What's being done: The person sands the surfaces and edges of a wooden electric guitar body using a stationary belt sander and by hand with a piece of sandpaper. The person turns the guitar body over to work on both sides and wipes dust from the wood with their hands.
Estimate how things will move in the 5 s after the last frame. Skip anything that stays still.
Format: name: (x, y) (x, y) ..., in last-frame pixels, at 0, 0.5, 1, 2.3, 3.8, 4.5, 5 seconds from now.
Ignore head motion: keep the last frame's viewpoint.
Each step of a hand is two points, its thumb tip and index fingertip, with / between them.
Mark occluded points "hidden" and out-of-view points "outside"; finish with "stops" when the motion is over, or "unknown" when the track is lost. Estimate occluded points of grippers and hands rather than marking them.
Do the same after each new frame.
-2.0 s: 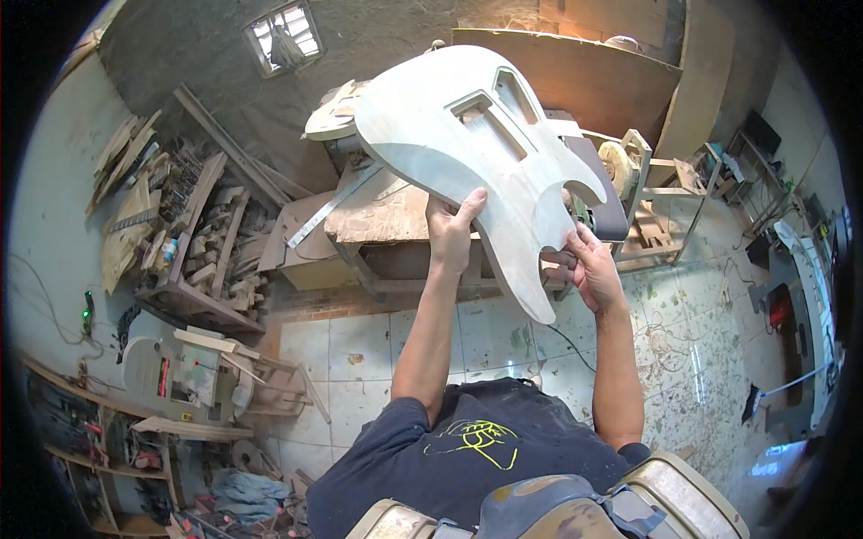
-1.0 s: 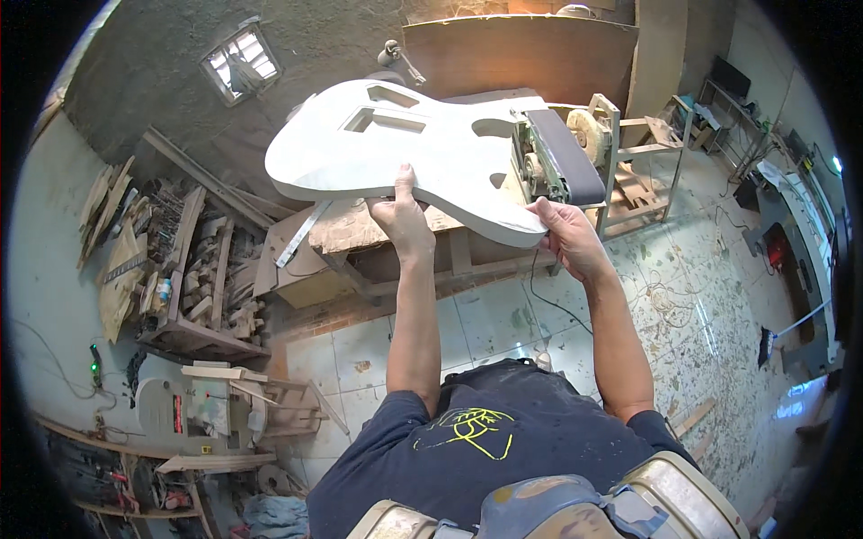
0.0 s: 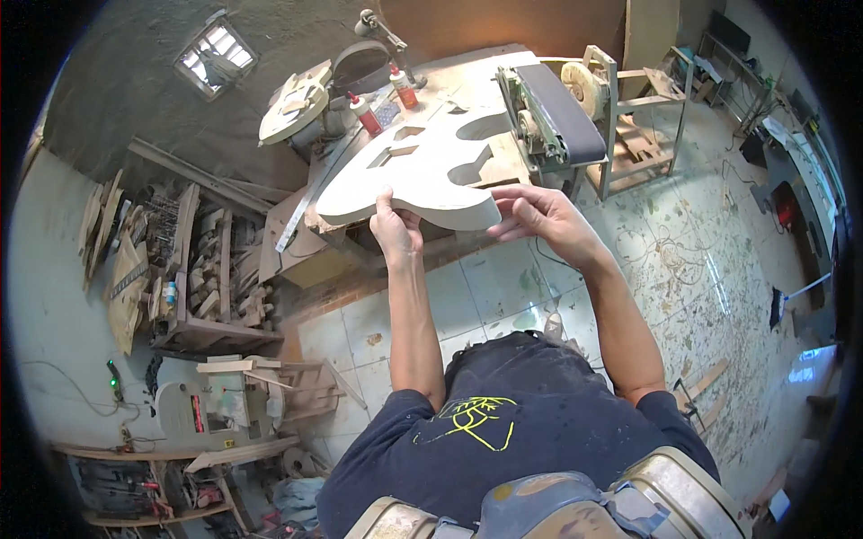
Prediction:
wooden double-cutaway electric guitar body: (411, 168) (381, 156) (364, 170) (359, 221) (449, 150) (503, 188) (535, 134)
left hand: (383, 186)/(393, 182) (375, 202)/(374, 188) (352, 221)/(369, 186) (346, 217)/(375, 191) (349, 169)/(376, 142) (383, 200)/(414, 192) (469, 143)/(481, 142)
right hand: (517, 196)/(490, 199) (509, 219)/(490, 216) (515, 227)/(500, 215) (491, 262)/(458, 219) (603, 141)/(578, 145) (619, 119)/(609, 128) (582, 74)/(586, 82)

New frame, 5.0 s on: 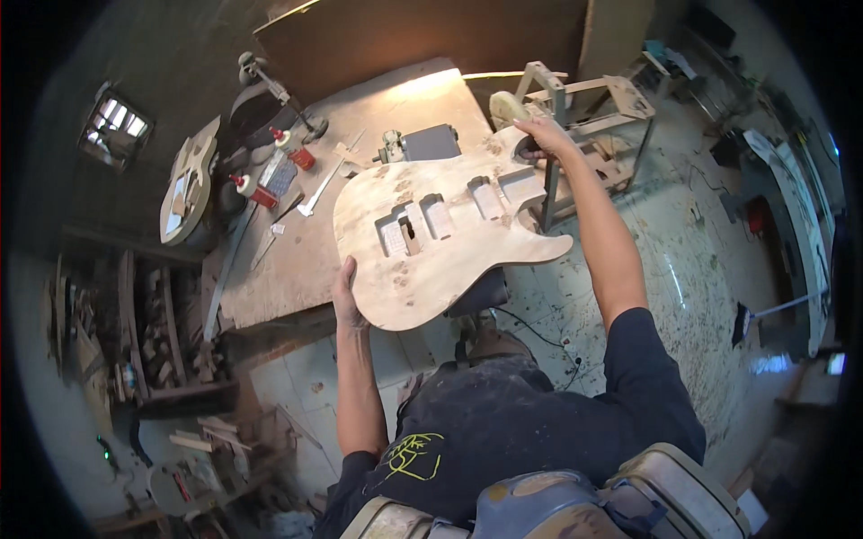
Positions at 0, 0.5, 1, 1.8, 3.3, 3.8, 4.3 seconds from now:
wooden double-cutaway electric guitar body: (438, 226) (426, 227) (404, 245) (390, 251) (387, 251) (464, 209) (515, 203)
left hand: (350, 260)/(370, 245) (346, 276)/(362, 264) (319, 275)/(317, 272) (297, 251)/(299, 248) (303, 223)/(303, 222) (402, 157)/(387, 149) (461, 144)/(440, 133)
right hand: (512, 119)/(518, 129) (473, 114)/(483, 118) (447, 126)/(454, 125) (436, 131)/(442, 128) (451, 131)/(451, 129) (574, 104)/(547, 121) (617, 107)/(592, 124)

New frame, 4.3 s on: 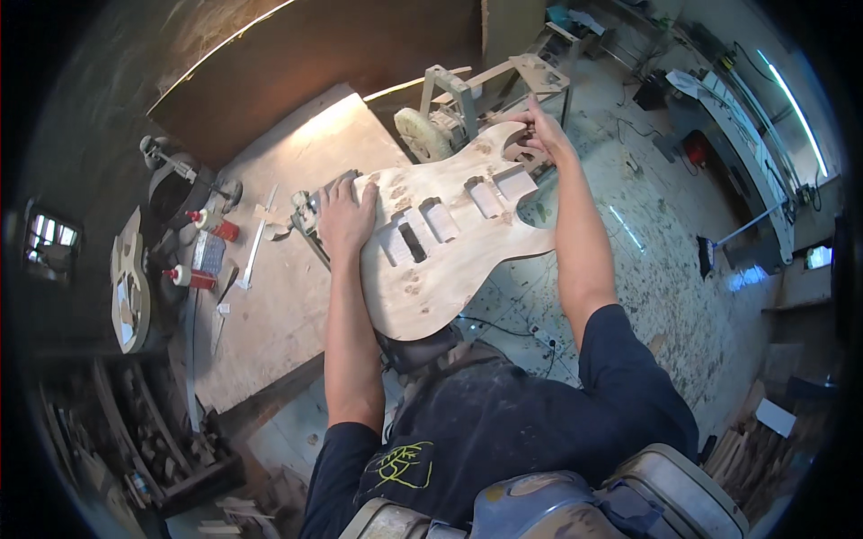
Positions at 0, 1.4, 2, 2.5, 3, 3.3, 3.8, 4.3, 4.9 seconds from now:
wooden double-cutaway electric guitar body: (442, 229) (339, 300) (327, 310) (321, 314) (327, 308) (332, 302) (316, 310) (371, 265) (444, 226)
left hand: (371, 186)/(347, 177) (247, 314)/(251, 299) (239, 328)/(243, 312) (236, 334)/(238, 317) (241, 327)/(242, 311) (245, 321)/(245, 305) (236, 322)/(234, 305) (302, 238)/(277, 243) (376, 184)/(341, 185)
right hand: (531, 95)/(507, 119) (368, 166)/(369, 161) (359, 173)/(356, 168) (351, 176)/(348, 171) (358, 172)/(357, 167) (367, 169)/(366, 162) (356, 175)/(356, 169) (445, 145)/(442, 140) (525, 125)/(521, 125)

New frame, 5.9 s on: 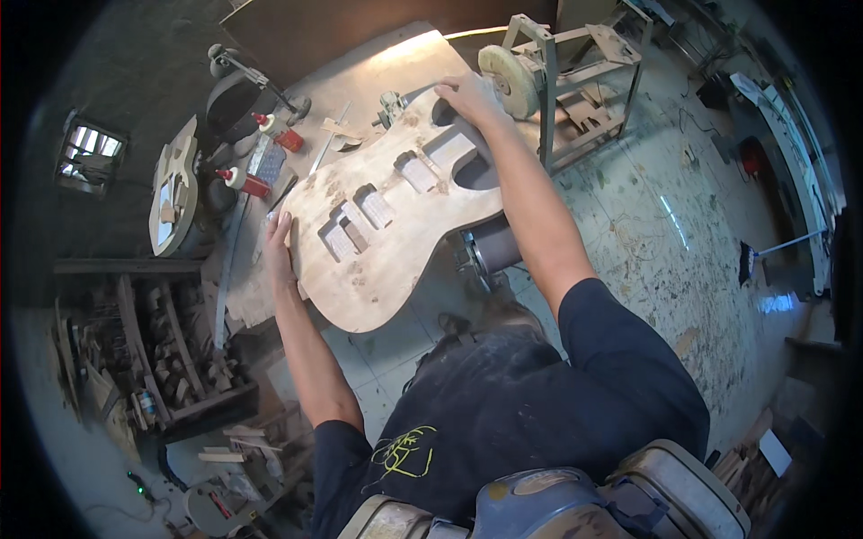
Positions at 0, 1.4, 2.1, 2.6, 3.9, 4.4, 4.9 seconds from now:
wooden double-cutaway electric guitar body: (382, 213) (410, 203) (419, 191) (487, 162) (433, 173) (383, 203) (447, 171)
left hand: (287, 211)/(292, 201) (315, 208)/(312, 196) (335, 184)/(318, 179) (406, 137)/(378, 128) (352, 150)/(332, 144) (309, 193)/(291, 184) (371, 157)/(339, 151)
right hand: (441, 88)/(444, 84) (462, 85)/(466, 79) (480, 81)/(481, 75) (551, 69)/(550, 66) (501, 74)/(511, 67) (449, 93)/(463, 81) (510, 75)/(518, 67)

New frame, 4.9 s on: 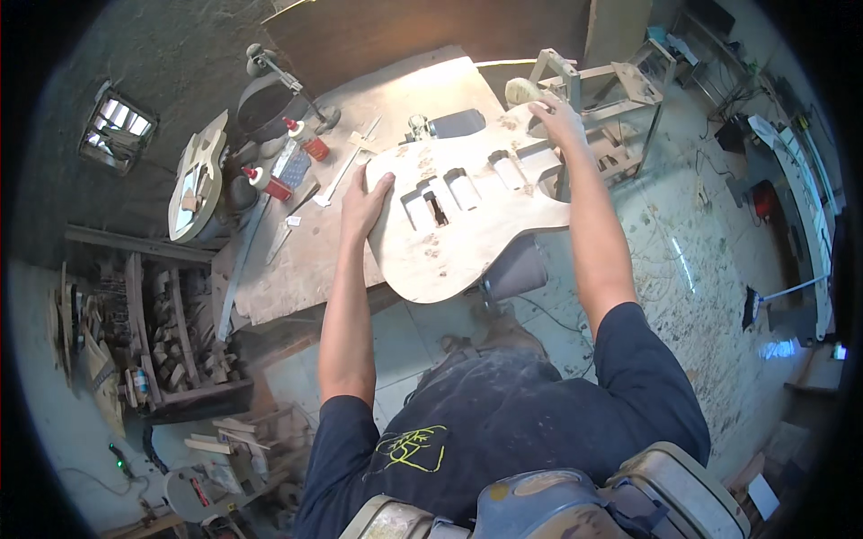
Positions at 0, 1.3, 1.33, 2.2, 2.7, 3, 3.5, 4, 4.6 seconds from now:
wooden double-cutaway electric guitar body: (464, 197) (561, 197) (561, 197) (467, 191) (419, 214) (403, 221) (403, 221) (431, 221) (490, 194)
left hand: (392, 176)/(362, 167) (512, 137)/(490, 113) (513, 137)/(491, 113) (401, 161)/(379, 148) (349, 201)/(331, 189) (320, 215)/(310, 205) (325, 221)/(310, 205) (350, 220)/(354, 214) (409, 289)/(355, 296)
right hand: (531, 108)/(540, 101) (658, 164)/(656, 167) (658, 163)/(657, 166) (545, 106)/(554, 107) (489, 112)/(501, 107) (465, 116)/(478, 108) (465, 116)/(481, 107) (504, 120)/(511, 118) (797, 111)/(721, 6)

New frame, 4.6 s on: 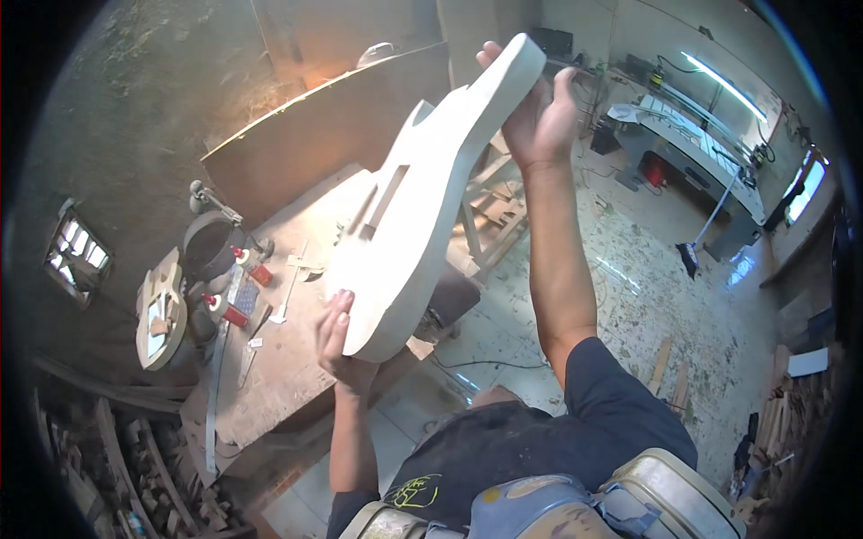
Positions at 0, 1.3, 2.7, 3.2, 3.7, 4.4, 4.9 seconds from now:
wooden double-cutaway electric guitar body: (411, 209) (347, 436) (311, 494) (319, 485) (318, 488) (340, 496) (337, 493)
left hand: (379, 319)/(341, 320) (308, 501)/(318, 463) (252, 535)/(257, 510) (252, 536)/(259, 511) outside/(253, 517) (272, 528)/(278, 518) (268, 526)/(276, 517)
right hand: (569, 68)/(505, 44) (467, 335)/(409, 281) (388, 382)/(379, 378) (408, 373)/(404, 371) (418, 374)/(410, 376) (414, 406)/(421, 406) (426, 407)/(431, 415)

